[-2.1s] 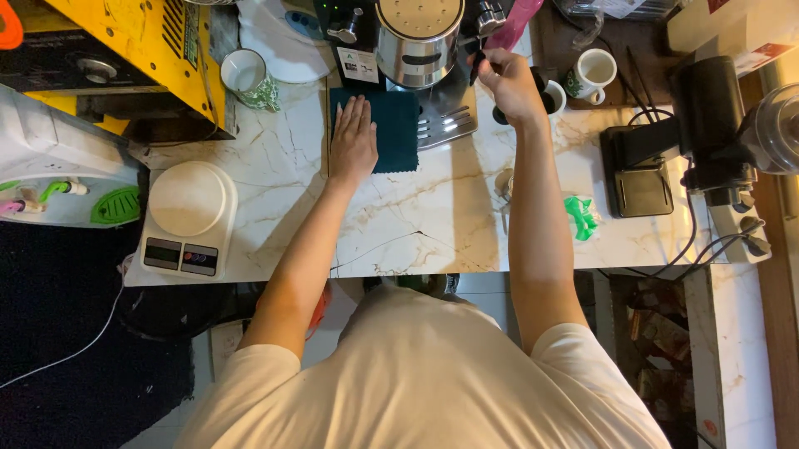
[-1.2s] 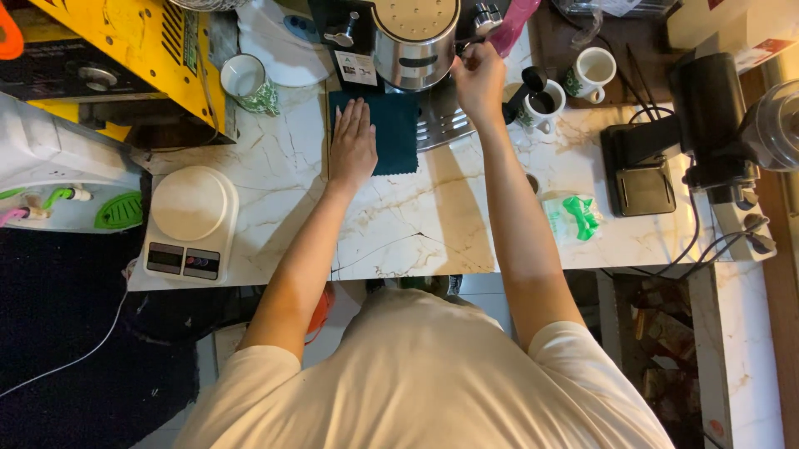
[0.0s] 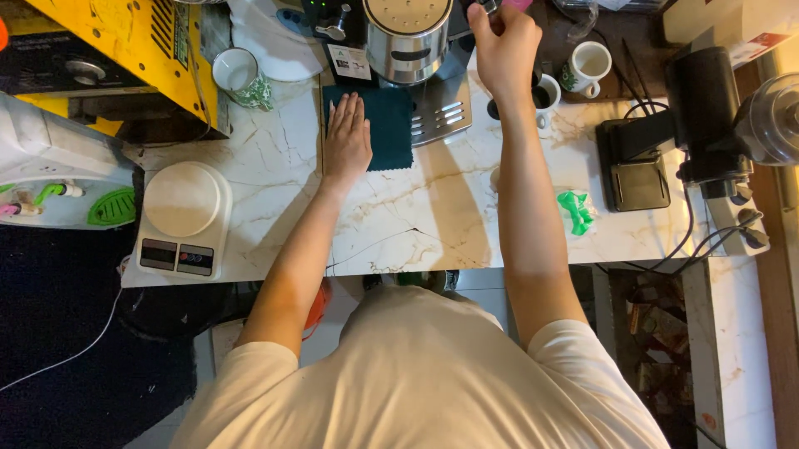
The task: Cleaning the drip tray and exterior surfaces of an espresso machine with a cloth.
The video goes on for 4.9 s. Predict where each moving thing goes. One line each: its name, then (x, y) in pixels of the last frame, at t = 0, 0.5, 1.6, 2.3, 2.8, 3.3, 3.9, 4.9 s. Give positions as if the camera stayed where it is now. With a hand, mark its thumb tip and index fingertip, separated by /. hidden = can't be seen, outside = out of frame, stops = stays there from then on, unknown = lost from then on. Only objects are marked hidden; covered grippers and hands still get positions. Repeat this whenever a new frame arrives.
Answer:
right hand: (476, 8)/(497, 40) (469, 19)/(482, 23) (479, 3)/(484, 16) (486, 0)/(486, 32) (472, 18)/outside (475, 18)/outside stops

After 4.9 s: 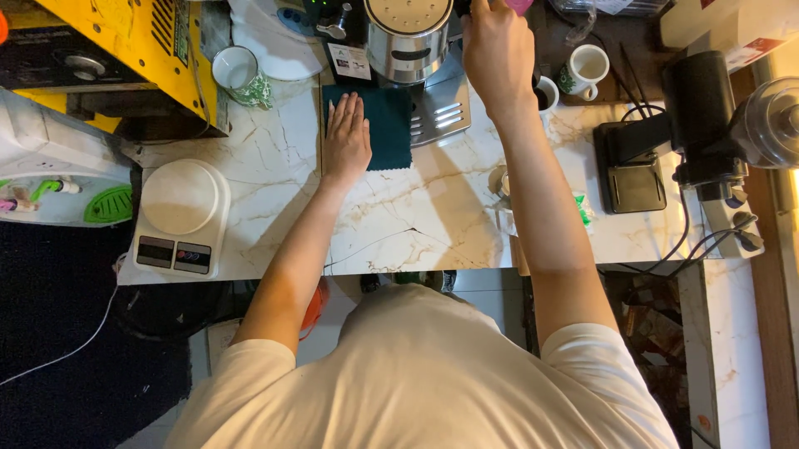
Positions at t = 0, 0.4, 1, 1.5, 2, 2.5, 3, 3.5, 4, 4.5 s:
left hand: (367, 120)/(360, 98) (367, 121)/(360, 98) (367, 120)/(360, 98) (367, 121)/(360, 98) (367, 120)/(359, 98) (365, 121)/(358, 98) (365, 120)/(359, 98) (361, 108)/(351, 94) (337, 29)/(336, 56) (343, 23)/(332, 34)
right hand: (476, 18)/outside (474, 18)/(477, 0) (475, 18)/(478, 0) (473, 15)/outside (476, 9)/(490, 27) (476, 6)/(490, 28) (495, 5)/(478, 32) (384, 142)/(387, 124) (363, 163)/(373, 129) (362, 164)/(370, 128)

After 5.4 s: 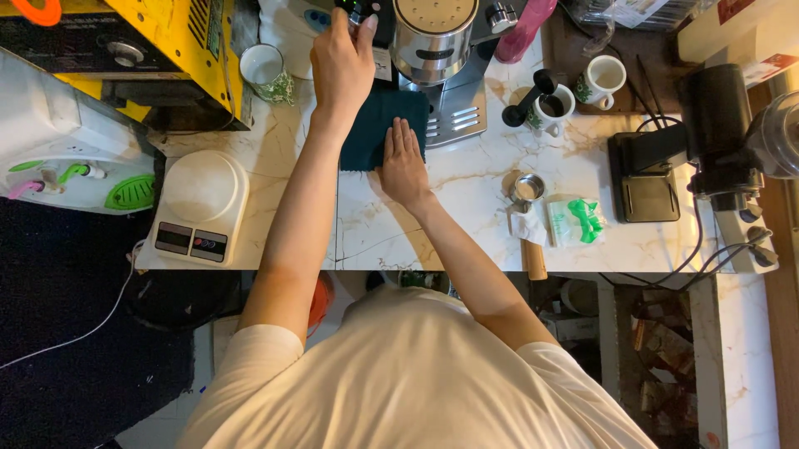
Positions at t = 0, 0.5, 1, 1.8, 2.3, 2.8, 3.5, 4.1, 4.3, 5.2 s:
chrome selector dial with lever: (358, 16) (358, 17) (361, 23) (362, 34) stops
left hand: (372, 21)/(356, 32) (372, 20)/(359, 33) (348, 16)/(366, 34) (380, 141)/(371, 117) (397, 146)/(373, 116) (396, 144)/(372, 115) (370, 165)/(375, 110) (376, 156)/(381, 115) (373, 148)/(381, 114) (378, 174)/(372, 115)
right hand: (375, 163)/(387, 127) (375, 162)/(387, 127) (374, 163)/(386, 127) (367, 130)/(369, 118) unknown

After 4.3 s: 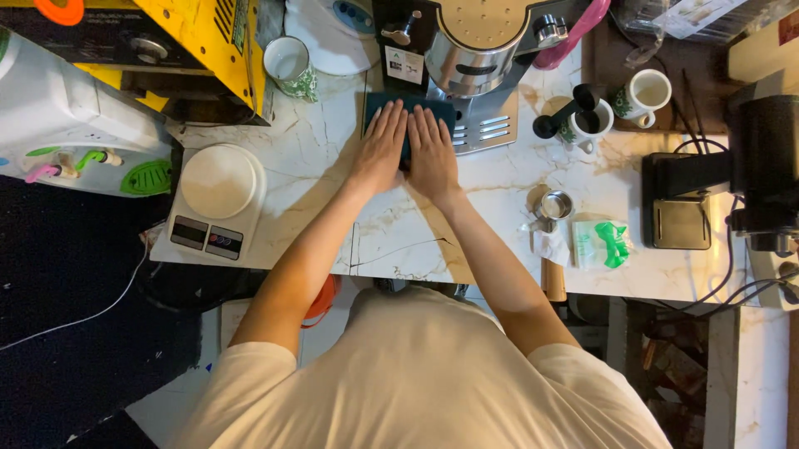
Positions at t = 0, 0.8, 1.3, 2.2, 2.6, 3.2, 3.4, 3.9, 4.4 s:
dark teal cloth: (408, 132) (404, 130) (405, 142) (411, 138) (415, 130) (440, 138) (441, 138) (446, 130) (446, 132)
left hand: (395, 148)/(407, 113) (397, 174)/(397, 113) (393, 175)/(400, 120) (399, 145)/(407, 114) (404, 136)/(413, 102) (431, 147)/(438, 111) (436, 148)/(439, 113) (454, 142)/(446, 98) (450, 137)/(448, 102)
right hand: (400, 170)/(410, 117) (393, 158)/(400, 105) (398, 165)/(405, 119) (413, 156)/(413, 118) (409, 143)/(416, 105) (426, 145)/(441, 111) (431, 144)/(443, 110) (433, 126)/(447, 97) (427, 127)/(444, 98)

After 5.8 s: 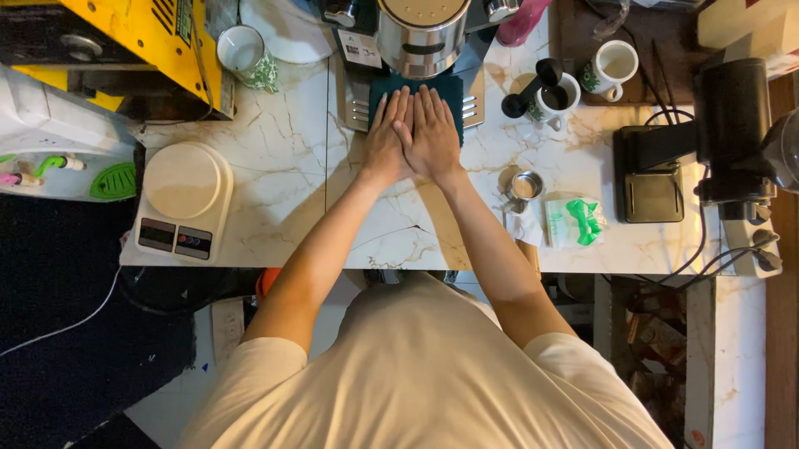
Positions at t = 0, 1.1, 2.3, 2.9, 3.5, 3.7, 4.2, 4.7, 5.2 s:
dark teal cloth: (416, 116) (426, 131) (463, 116) (467, 123) (468, 130) (468, 114) (467, 124) (468, 138) (464, 131)
left hand: (422, 150)/(412, 99) (429, 176)/(422, 118) (470, 147)/(465, 99) (463, 167)/(467, 112) (466, 167)/(470, 113) (464, 162)/(467, 105) (464, 169)/(463, 110) (460, 181)/(465, 124) (458, 172)/(462, 115)
right hand: (394, 122)/(416, 93) (408, 144)/(426, 113) (440, 110)/(461, 87) (439, 109)/(463, 94) (440, 120)/(465, 103) (440, 102)/(466, 88) (437, 110)/(463, 99) (441, 127)/(467, 113) (437, 121)/(464, 106)

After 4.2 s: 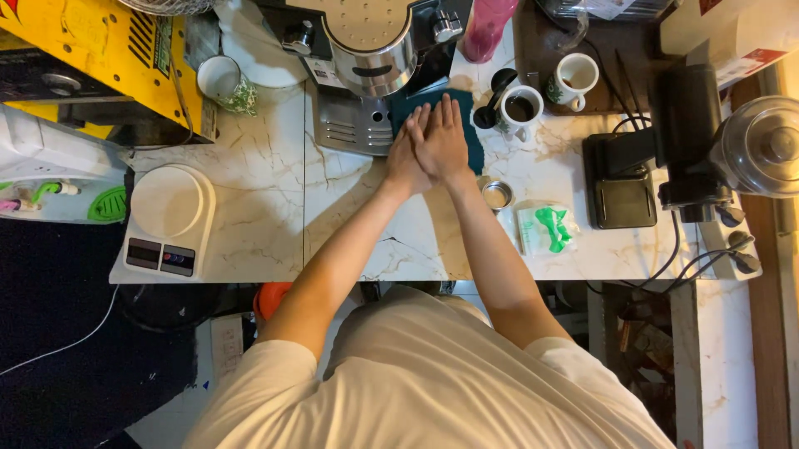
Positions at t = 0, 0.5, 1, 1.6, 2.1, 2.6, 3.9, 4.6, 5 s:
dark teal cloth: (437, 132) (438, 146) (434, 139) (436, 129) (431, 131) (425, 157) (382, 155) (365, 151) (359, 144)
left hand: (438, 177)/(433, 119) (435, 188)/(436, 132) (433, 180)/(433, 124) (443, 159)/(433, 108) (426, 159)/(428, 114) (422, 190)/(419, 137) (378, 187)/(372, 137) (359, 181)/(355, 133) (360, 186)/(351, 130)
right hand: (403, 120)/(432, 109) (407, 137)/(435, 122) (404, 131)/(432, 115) (412, 123)/(435, 101) (410, 127)/(434, 103) (399, 158)/(425, 128) (365, 169)/(379, 133) (346, 165)/(360, 130) (340, 160)/(354, 127)

